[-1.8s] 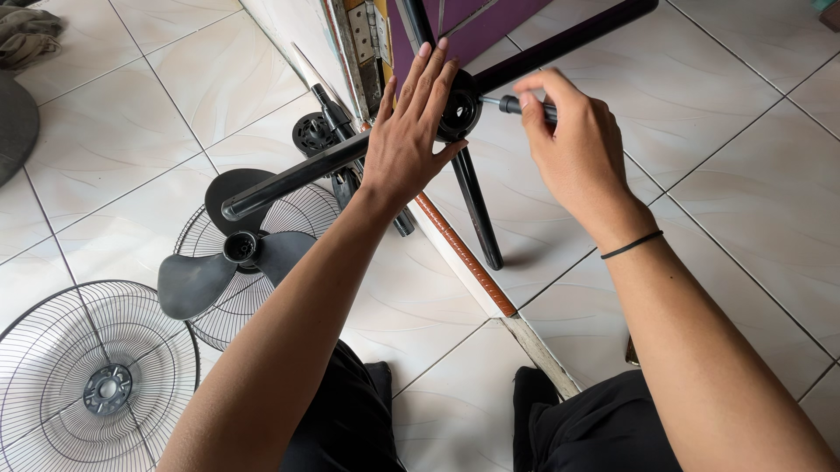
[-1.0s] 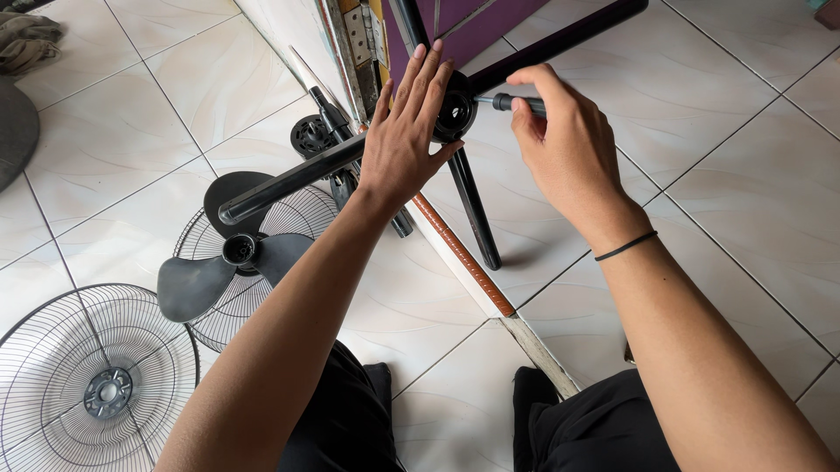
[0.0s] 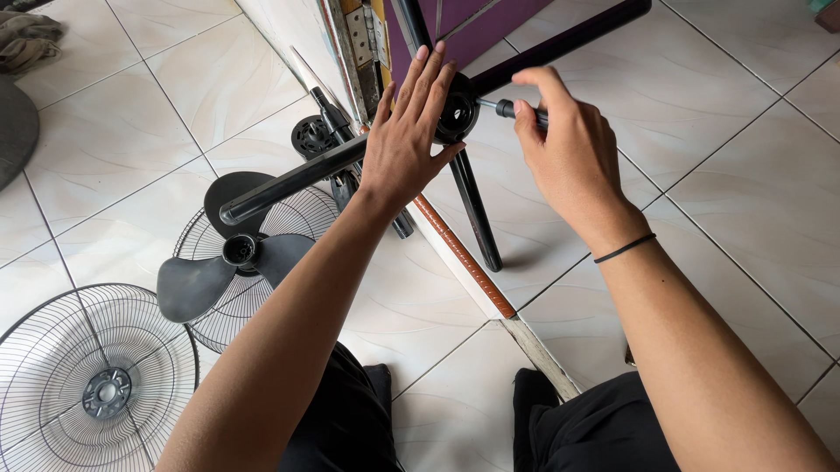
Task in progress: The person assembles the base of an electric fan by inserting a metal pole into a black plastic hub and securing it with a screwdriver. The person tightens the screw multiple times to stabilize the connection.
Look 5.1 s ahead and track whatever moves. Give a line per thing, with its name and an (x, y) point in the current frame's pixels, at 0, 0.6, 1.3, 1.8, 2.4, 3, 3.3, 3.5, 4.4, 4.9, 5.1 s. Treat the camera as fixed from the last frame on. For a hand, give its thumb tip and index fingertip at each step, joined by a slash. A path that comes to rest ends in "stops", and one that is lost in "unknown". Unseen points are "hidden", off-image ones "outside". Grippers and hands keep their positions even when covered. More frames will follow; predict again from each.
right hand: (514, 103)/(518, 88) (510, 100)/(516, 70) (515, 105)/(516, 103) (510, 109)/(518, 99) (515, 105)/(522, 90) (517, 102)/(519, 98) stops

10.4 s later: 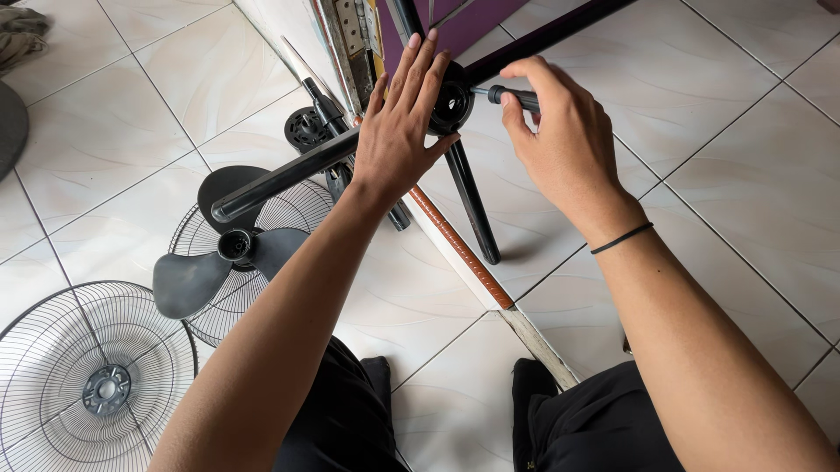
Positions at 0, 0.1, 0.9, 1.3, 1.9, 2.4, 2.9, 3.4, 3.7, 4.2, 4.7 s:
black cross-shaped fan base: (449, 100) (449, 101) (455, 96) (456, 97) (456, 100) (457, 100) (456, 99) (463, 95) (482, 84) (473, 133) (460, 131)
black-handled screwdriver: (511, 97) (509, 105) (533, 199) (541, 241) (504, 257) (504, 257) (504, 257) (504, 257) (504, 257) (504, 257) hidden
left hand: (461, 140)/(444, 51) (462, 140)/(445, 52) (460, 136)/(447, 51) (463, 138)/(449, 52) (463, 139)/(450, 53) (465, 142)/(451, 52) (470, 143)/(451, 51) (473, 139)/(456, 44) (480, 138)/(475, 40) (480, 188)/(488, 71) (480, 174)/(447, 85)
right hand: (505, 91)/(508, 87) (505, 95)/(508, 91) (528, 198)/(537, 188) (538, 242)/(545, 232) (502, 215)/(503, 188) (464, 186)/(476, 168) (458, 171)/(471, 146) (467, 168)/(481, 146) (499, 156)/(510, 131) (538, 139)/(521, 116) (526, 120)/(524, 73)

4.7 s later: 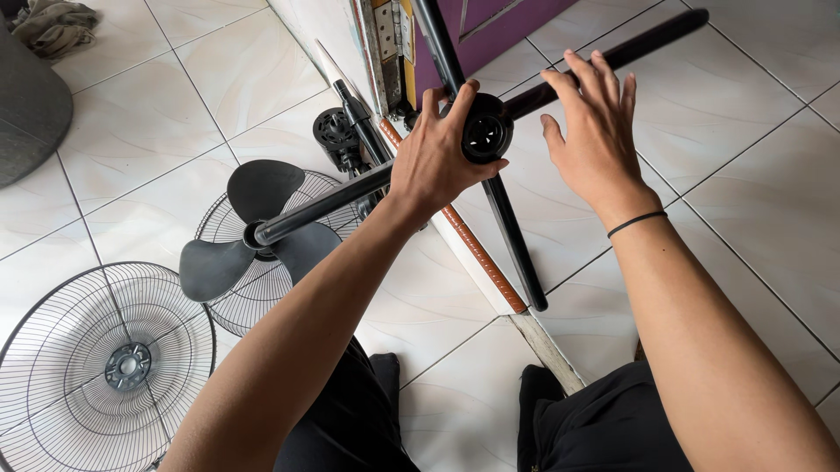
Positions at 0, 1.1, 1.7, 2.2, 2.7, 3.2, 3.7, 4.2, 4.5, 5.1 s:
black cross-shaped fan base: (482, 130) (471, 118) stops
black-handled screwdriver: hidden (519, 263) (537, 187) (530, 127) (514, 107) (519, 106) (513, 113) stops
left hand: (500, 173)/(472, 85) (487, 157)/(461, 70) (484, 151)/(462, 66) (483, 154)/(459, 60) (485, 153)/(461, 59) (483, 149)/(461, 65) (481, 152)/(461, 68) (480, 147)/(460, 66) (480, 148)/(459, 69) (482, 150)/(458, 59)
right hand: (547, 122)/(547, 76) (532, 248)/(524, 238) (529, 183)/(532, 185) (522, 129)/(528, 128) (512, 118)/(522, 112) (522, 101)/(512, 104) (513, 106)/(510, 134) (516, 119)/(527, 107) (521, 104)/(513, 104) (525, 85)/(531, 89)

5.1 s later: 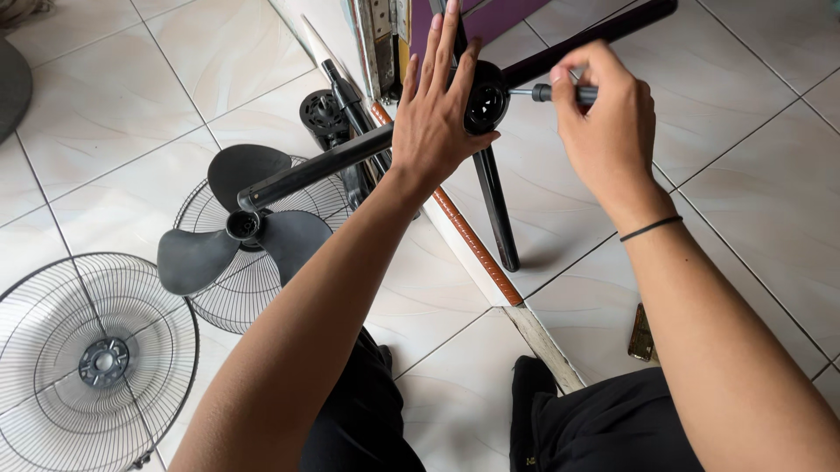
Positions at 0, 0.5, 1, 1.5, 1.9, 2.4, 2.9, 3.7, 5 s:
left hand: (495, 138)/(476, 37) (497, 137)/(473, 22) (496, 139)/(475, 27) (496, 141)/(476, 28) (495, 140)/(473, 28) (494, 140)/(474, 28) (494, 140)/(475, 29) (499, 134)/(514, 101) (501, 133)/(527, 92)
right hand: (554, 66)/(559, 72) (545, 93)/(555, 75) (553, 87)/(558, 82) (556, 91)/(554, 78) (555, 90)/(552, 92) (555, 87)/(547, 88) (553, 87)/(553, 84) (551, 94)/(557, 71) (401, 426)/(402, 419)

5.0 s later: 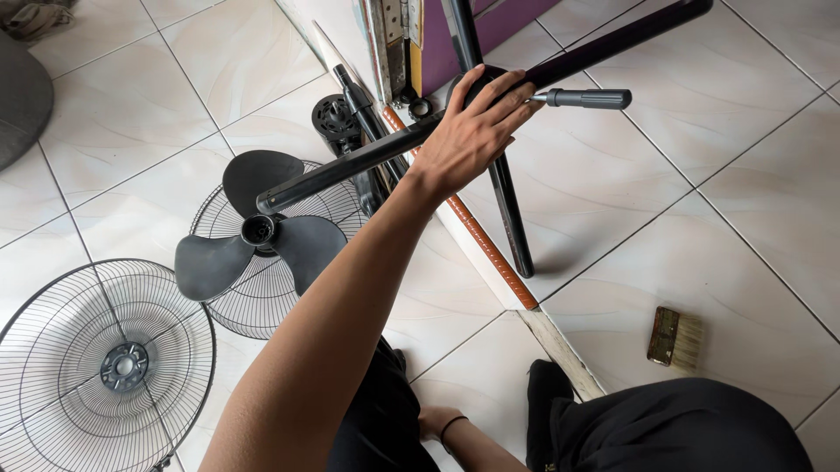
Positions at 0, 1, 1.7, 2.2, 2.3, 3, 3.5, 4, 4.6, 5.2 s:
black cross-shaped fan base: (482, 101) (489, 100) (497, 106) stops
left hand: (513, 138)/(539, 96) (514, 140)/(541, 95) (511, 143)/(510, 52) (512, 139)/(502, 43) (512, 139)/(499, 43) (515, 145)/(500, 57) (511, 138)/(500, 54) (513, 140)/(501, 55) (508, 134)/(497, 56) (511, 136)/(498, 46)
right hand: (411, 431)/(412, 424) (559, 158)/(550, 176) (572, 87)/(575, 85) (561, 91)/(571, 89) (560, 90)/(568, 88) (567, 83)/(579, 69) (569, 87)/(580, 85) (568, 91)/(578, 83) (562, 94)/(565, 87) (573, 96)/(576, 88)

